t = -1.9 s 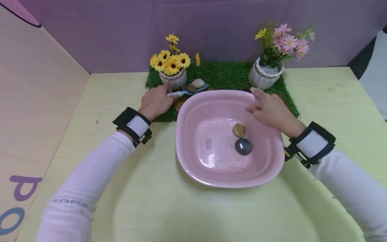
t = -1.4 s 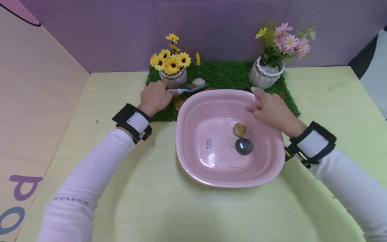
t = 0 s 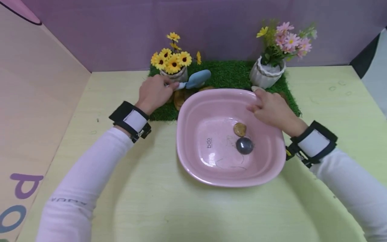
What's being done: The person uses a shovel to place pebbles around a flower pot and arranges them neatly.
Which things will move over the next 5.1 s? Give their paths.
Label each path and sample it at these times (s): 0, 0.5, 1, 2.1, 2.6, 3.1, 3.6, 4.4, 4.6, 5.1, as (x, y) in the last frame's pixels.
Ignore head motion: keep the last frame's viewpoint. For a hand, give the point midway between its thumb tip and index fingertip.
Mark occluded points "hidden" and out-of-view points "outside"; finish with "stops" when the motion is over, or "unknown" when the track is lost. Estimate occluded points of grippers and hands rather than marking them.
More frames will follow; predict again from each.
light blue toy shovel: (192, 82) (195, 74) (209, 89) (222, 109) (226, 112) (231, 121) (235, 134) (221, 144) (222, 145) (226, 148)
round dark gray pebble: (244, 146) (244, 146) (244, 146) (244, 146) (244, 148) (242, 160) (235, 162) (232, 162) (233, 163) (238, 160)
golden tan pebble: (240, 129) (240, 129) (240, 129) (240, 129) (241, 132) (246, 146) (246, 152) (243, 160) (244, 160) (249, 158)
left hand: (179, 85) (179, 80) (192, 83) (214, 95) (218, 99) (224, 105) (229, 117) (209, 130) (209, 133) (211, 135)

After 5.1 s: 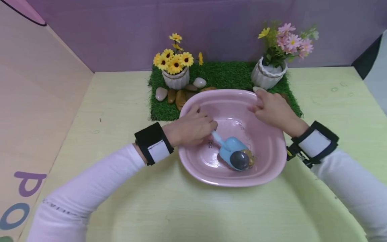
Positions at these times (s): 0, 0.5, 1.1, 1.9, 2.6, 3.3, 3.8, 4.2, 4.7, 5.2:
light blue toy shovel: (227, 148) (231, 148) (234, 144) (236, 118) (225, 98) (210, 79) (204, 77) (198, 79) (197, 81) (195, 84)
round dark gray pebble: (239, 160) (244, 161) (249, 158) (250, 126) (239, 104) (224, 79) (217, 76) (210, 78) (208, 81) (205, 86)
golden tan pebble: (250, 158) (255, 158) (261, 155) (269, 123) (254, 98) (234, 70) (224, 67) (217, 70) (213, 75) (210, 80)
left hand: (213, 135) (216, 134) (218, 132) (217, 110) (208, 95) (194, 85) (191, 84) (187, 83) (185, 88) (182, 91)

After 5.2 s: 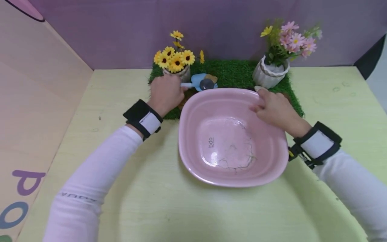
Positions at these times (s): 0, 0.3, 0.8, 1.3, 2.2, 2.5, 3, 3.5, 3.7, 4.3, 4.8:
light blue toy shovel: (196, 83) (196, 81) (197, 81) (197, 82) (208, 64) (202, 40) (171, 22) (126, 21) (110, 24) (92, 41) (95, 69)
round dark gray pebble: (207, 85) (209, 83) (229, 85) stops
golden tan pebble: (212, 79) (219, 80) stops
left hand: (183, 90) (182, 88) (180, 87) (180, 89) (190, 75) (186, 64) (167, 51) (130, 44) (112, 44) (89, 63) (92, 85)

